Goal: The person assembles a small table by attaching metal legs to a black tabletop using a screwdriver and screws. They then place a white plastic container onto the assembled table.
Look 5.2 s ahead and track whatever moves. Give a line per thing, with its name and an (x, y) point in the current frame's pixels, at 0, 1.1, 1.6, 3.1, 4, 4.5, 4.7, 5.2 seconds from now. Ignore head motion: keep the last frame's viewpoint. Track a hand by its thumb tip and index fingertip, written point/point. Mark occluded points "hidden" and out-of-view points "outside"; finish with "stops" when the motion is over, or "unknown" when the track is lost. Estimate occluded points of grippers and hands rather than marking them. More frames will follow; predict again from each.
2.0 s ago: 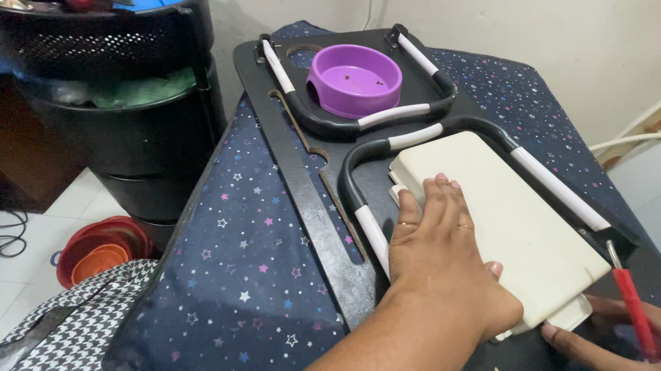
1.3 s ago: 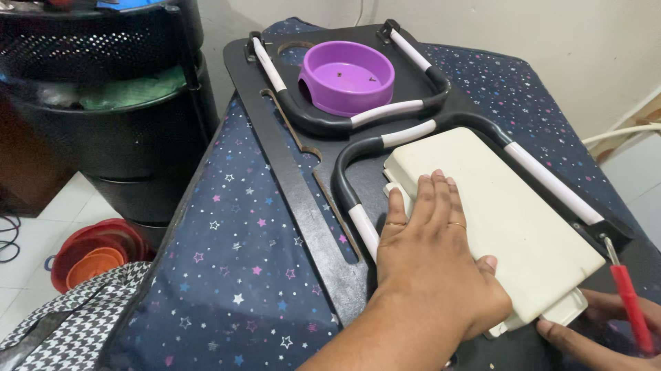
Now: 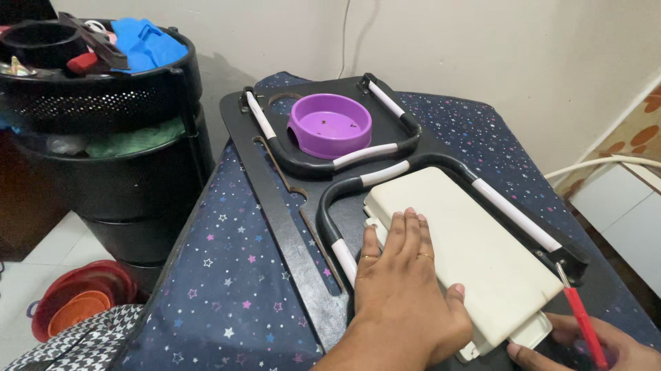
red screwdriver with clear handle: (586, 326) (600, 257) (533, 151) (518, 310) (485, 322) (476, 309) (480, 312) (492, 308)
white plastic container: (458, 258) (480, 255) (475, 232) (461, 233) (457, 228) stops
left hand: (456, 289)/(412, 217) (454, 287)/(422, 216) (426, 249)/(429, 217) (401, 245)/(415, 213) (402, 237)/(417, 207) stops
right hand: (513, 352)/(547, 330) (565, 291)/(575, 266) (506, 182)/(507, 180) (491, 321)/(501, 313) (461, 346)/(461, 328) (452, 348)/(454, 329) (455, 348)/(456, 330) (461, 340)/(470, 307)

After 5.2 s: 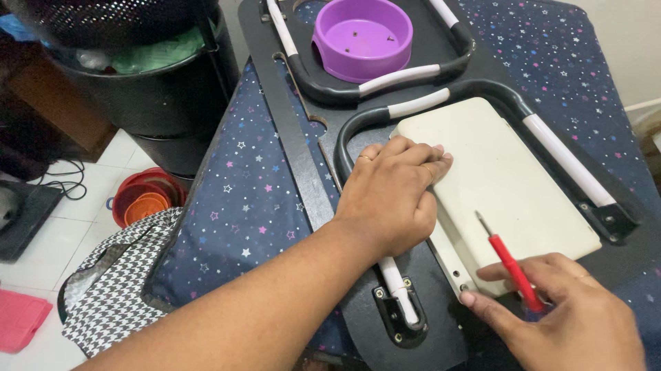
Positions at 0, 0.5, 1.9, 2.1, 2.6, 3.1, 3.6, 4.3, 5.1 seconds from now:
red screwdriver with clear handle: (517, 276) (622, 284) (566, 285) (561, 283) (558, 289) (568, 281) (570, 276) (560, 267) (558, 277)
small metal screw: (464, 288) (464, 288) (471, 286) (469, 287) (468, 307) (482, 326) (490, 328) (484, 342) (491, 355)
right hand: (474, 302)/(492, 270) (611, 310)/(628, 286) (596, 278)/(592, 269) (582, 269)/(594, 259) (557, 261)/(621, 254) (577, 285)/(612, 254) (566, 258)/(569, 214) (563, 275)/(590, 246) (597, 297)/(615, 276)

